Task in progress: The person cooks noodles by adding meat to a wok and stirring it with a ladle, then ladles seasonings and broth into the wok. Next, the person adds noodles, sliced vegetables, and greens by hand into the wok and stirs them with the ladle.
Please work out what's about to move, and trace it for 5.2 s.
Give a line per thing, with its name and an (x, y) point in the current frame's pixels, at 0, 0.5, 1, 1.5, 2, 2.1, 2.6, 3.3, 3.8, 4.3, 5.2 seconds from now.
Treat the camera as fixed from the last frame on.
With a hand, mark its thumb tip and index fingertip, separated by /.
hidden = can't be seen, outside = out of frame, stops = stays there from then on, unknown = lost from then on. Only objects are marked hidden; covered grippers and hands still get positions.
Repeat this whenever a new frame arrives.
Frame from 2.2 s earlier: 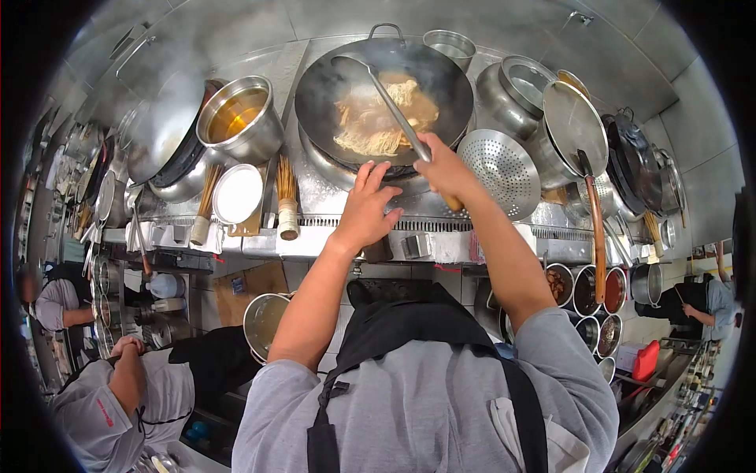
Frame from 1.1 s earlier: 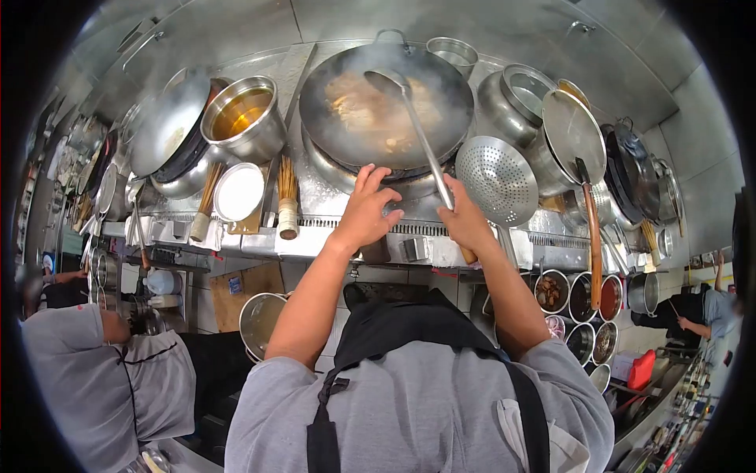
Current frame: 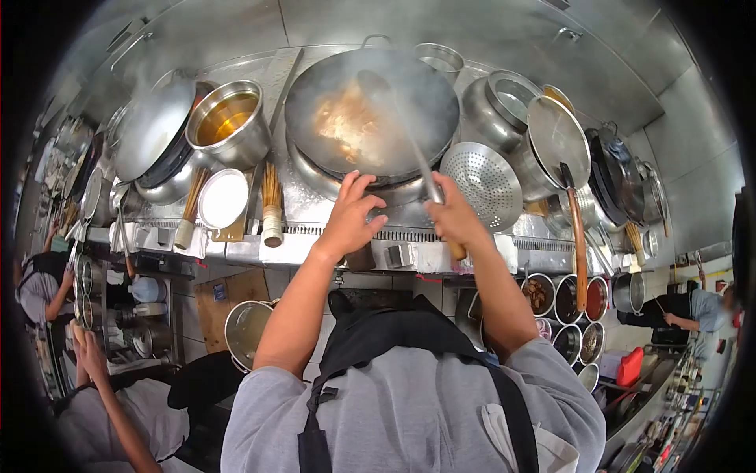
steel ladle with wooden grip: (415, 144) (406, 117) (383, 144) (422, 162) (421, 155) (419, 169) (397, 155) (415, 150) (403, 152) (406, 140) (404, 169)
right hand: (425, 204)/(432, 176) (417, 166)/(423, 142) (413, 215)/(415, 180) (441, 236)/(447, 202) (430, 224)/(439, 193) (433, 241)/(440, 207) (417, 221)/(422, 190) (435, 223)/(441, 194) (437, 227)/(438, 196) (423, 211)/(430, 182) (432, 252)/(436, 220)

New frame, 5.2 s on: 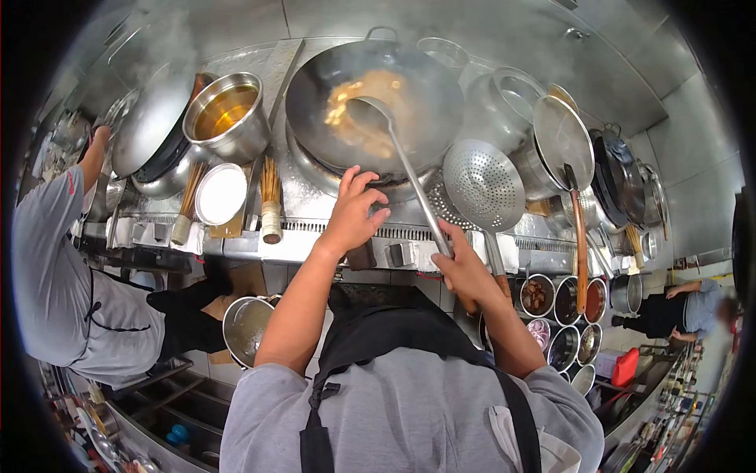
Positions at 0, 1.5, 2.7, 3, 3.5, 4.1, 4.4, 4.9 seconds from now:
steel ladle with wooden grip: (409, 168) (427, 156) (403, 161) (410, 143) (415, 144) (398, 158) (420, 134) (426, 143)
right hand: (435, 254)/(440, 221) (437, 214)/(444, 184) (417, 227)/(423, 199) (418, 224)/(429, 192) (427, 223)/(436, 190) (421, 239)/(427, 206) (428, 210)/(439, 177) (433, 224)/(444, 192)

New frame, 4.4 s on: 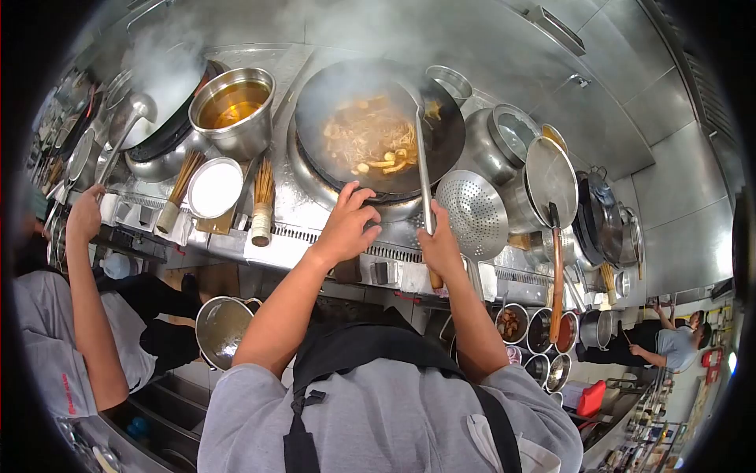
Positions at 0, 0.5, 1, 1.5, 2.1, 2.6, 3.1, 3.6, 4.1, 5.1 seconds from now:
steel ladle with wooden grip: (423, 160) (427, 170) (420, 175) (423, 191) (395, 175) (409, 193) (406, 182) (410, 188) (402, 182) (417, 180)
right hand: (420, 233)/(434, 203) (425, 246)/(438, 218) (423, 250)/(435, 218) (420, 262)/(433, 232) (411, 243)/(417, 216) (427, 275)/(433, 244) (416, 265)/(425, 232) (424, 269)/(433, 236) (413, 257)/(421, 228) (425, 258)/(435, 226)

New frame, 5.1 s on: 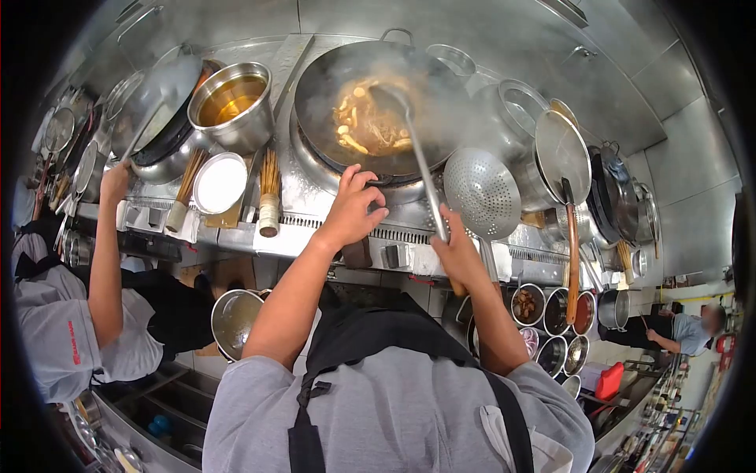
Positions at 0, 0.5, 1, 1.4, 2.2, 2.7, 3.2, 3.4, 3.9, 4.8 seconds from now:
steel ladle with wooden grip: (422, 160) (422, 154) (461, 158) (499, 247) (475, 251) stops
left hand: (384, 213)/(379, 205) (383, 210)/(377, 204) (383, 210)/(378, 203) (387, 204)/(386, 182) (398, 190)/(379, 192) (402, 194)/(383, 198) (401, 195)/(383, 199) (401, 193)/(384, 197) (395, 189)/(384, 185) (368, 410)/(368, 398)
right hand: (434, 240)/(443, 205) (427, 231)/(439, 201) (456, 248)/(473, 217) (474, 333)/(494, 308) (427, 282)/(430, 285) (428, 281)/(431, 284) (430, 281)/(433, 283) (432, 291)/(432, 292) (431, 349)/(434, 351) (330, 417)/(327, 412)

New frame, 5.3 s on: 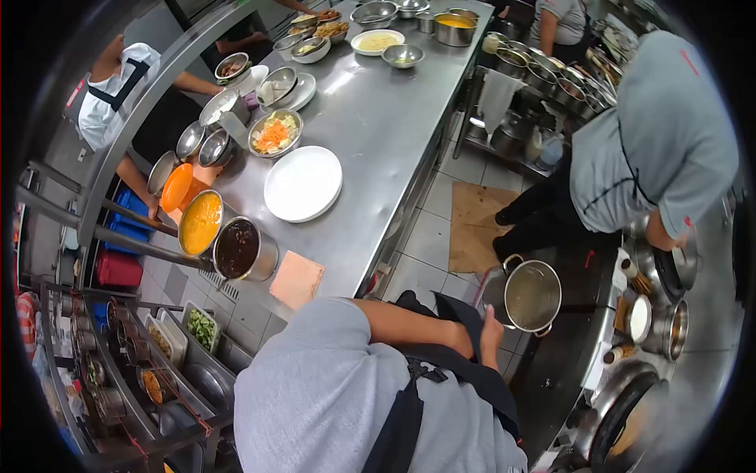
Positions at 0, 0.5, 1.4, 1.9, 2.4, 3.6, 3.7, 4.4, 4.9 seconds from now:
larger steel bowl: (275, 134) (275, 134) (461, 219) (464, 241) (481, 265) outside outside outside outside
smaller steel bowl: hidden hidden (282, 134) (282, 134) (294, 122) (658, 427) (658, 426) (675, 413) (671, 417)
portion of noodles: hidden hidden (283, 136) (283, 136) (291, 123) (665, 436) (664, 432) (666, 443) (666, 443)
sliced cabbage and carrots: (274, 134) (274, 136) (463, 229) (462, 252) (465, 271) outside outside outside outside
left hand: (461, 362)/(463, 354) (256, 143)/(250, 149) (427, 216)/(421, 220) (255, 146)/(250, 151) (290, 146)/(285, 134) (665, 422)/(665, 418) (660, 428)/(661, 424) (675, 417)/(676, 413) (670, 409)/(671, 407)
right hand: (488, 309)/(485, 328) (486, 361)/(485, 368) (489, 238)/(491, 242) (488, 264)/(491, 258) (494, 296)/(496, 295) outside outside outside outside

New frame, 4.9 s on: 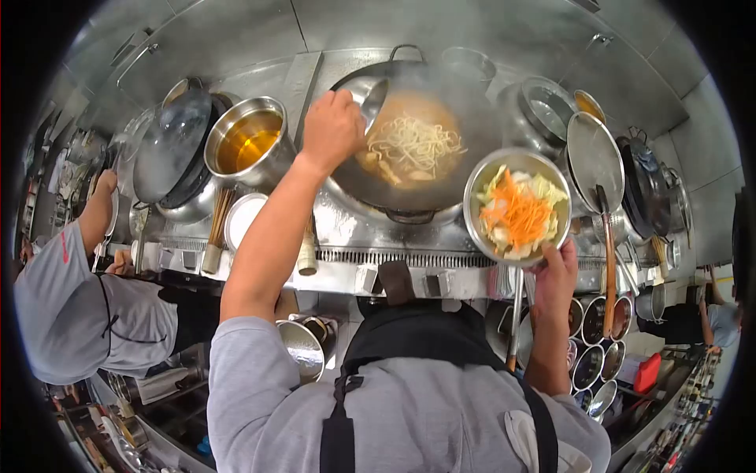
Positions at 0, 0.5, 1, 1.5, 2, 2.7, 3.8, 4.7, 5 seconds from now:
larger steel bowl: (516, 207) (424, 103) (452, 131) (445, 164) (360, 336) outside hidden hidden hidden
smaller steel bowl: (363, 106) (315, 150) (296, 211) (367, 184) (366, 348) outside hidden hidden hidden
sliced cabbage and carrots: (519, 212) (419, 121) (405, 136) stops
blue cloth: hidden hidden hidden hidden hidden hidden (521, 381) (535, 399) (535, 399)
left hand: (352, 111)/(347, 113) (277, 167)/(277, 174) (270, 241)/(271, 261) (360, 205)/(355, 226) (336, 369)/(337, 360) outside (338, 391)/(338, 389) (443, 357)/(441, 351) (422, 369)/(420, 365)
right hand: (546, 238)/(548, 234) (448, 101)/(446, 98) (475, 140)/(481, 141) (495, 187)/(496, 192) (400, 332)/(403, 319) (357, 403)/(366, 395) (521, 382)/(520, 381) (543, 431)/(547, 424) (547, 438)/(552, 432)

